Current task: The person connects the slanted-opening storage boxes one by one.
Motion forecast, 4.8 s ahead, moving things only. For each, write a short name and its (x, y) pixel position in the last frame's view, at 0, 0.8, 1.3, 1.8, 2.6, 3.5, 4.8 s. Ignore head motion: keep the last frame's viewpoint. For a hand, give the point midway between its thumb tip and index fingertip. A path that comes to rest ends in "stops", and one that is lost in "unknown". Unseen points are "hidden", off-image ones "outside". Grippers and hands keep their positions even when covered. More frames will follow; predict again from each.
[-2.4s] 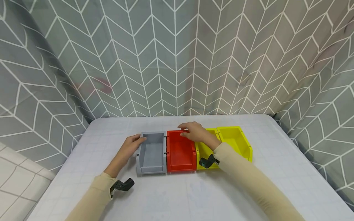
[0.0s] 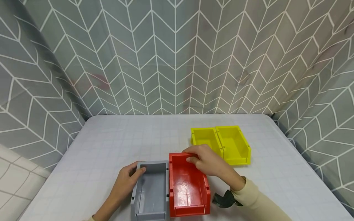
red storage box: (189, 185) (189, 186) (189, 187) (189, 186) hidden (189, 187) (184, 190)
right hand: (183, 159) (186, 158) (177, 161) (164, 185) unknown

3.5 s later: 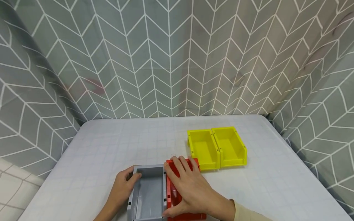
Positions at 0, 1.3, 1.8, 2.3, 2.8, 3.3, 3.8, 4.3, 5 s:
gray storage box: (148, 193) (145, 195) (140, 196) stops
red storage box: (186, 190) (181, 194) (177, 192) stops
yellow storage box: (204, 150) (204, 150) (204, 150) (204, 153) (204, 153) (209, 147) (214, 151) (214, 156) (213, 175)
right hand: (160, 191) (159, 194) (192, 135) (198, 132) (199, 132) (203, 125) (207, 126) (206, 130) (203, 144)

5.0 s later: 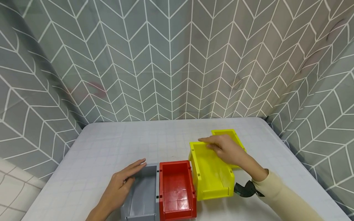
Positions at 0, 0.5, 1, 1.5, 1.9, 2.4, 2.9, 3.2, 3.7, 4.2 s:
yellow storage box: (212, 171) (214, 177) (215, 180) (214, 181) stops
right hand: (203, 145) (204, 150) (205, 154) (204, 154) (204, 155) (203, 160) (194, 177) (192, 177) stops

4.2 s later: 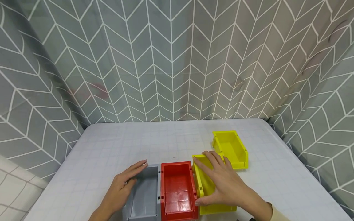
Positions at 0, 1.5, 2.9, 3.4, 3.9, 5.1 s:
yellow storage box: (215, 184) (213, 188) (211, 191) (210, 191) (204, 187) (204, 187)
left hand: (139, 173) (136, 175) (136, 175) (135, 174) (132, 174) (129, 172)
right hand: (192, 180) (190, 183) (190, 190) (190, 186) (221, 137) (228, 133)

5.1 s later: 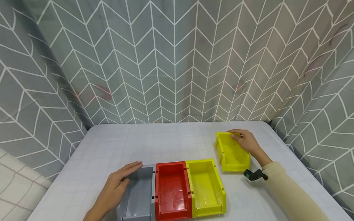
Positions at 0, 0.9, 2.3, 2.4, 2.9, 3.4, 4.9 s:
yellow storage box: (233, 152) (239, 154) (241, 168) (242, 169) (242, 174) (242, 177) (241, 180)
right hand: (230, 135) (234, 132) (234, 141) (234, 142) (234, 147) (234, 149) (233, 152)

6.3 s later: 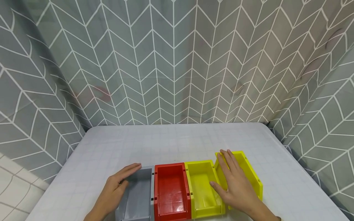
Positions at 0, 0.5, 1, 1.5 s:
right hand: (214, 169) (212, 172) (210, 176) (209, 177)

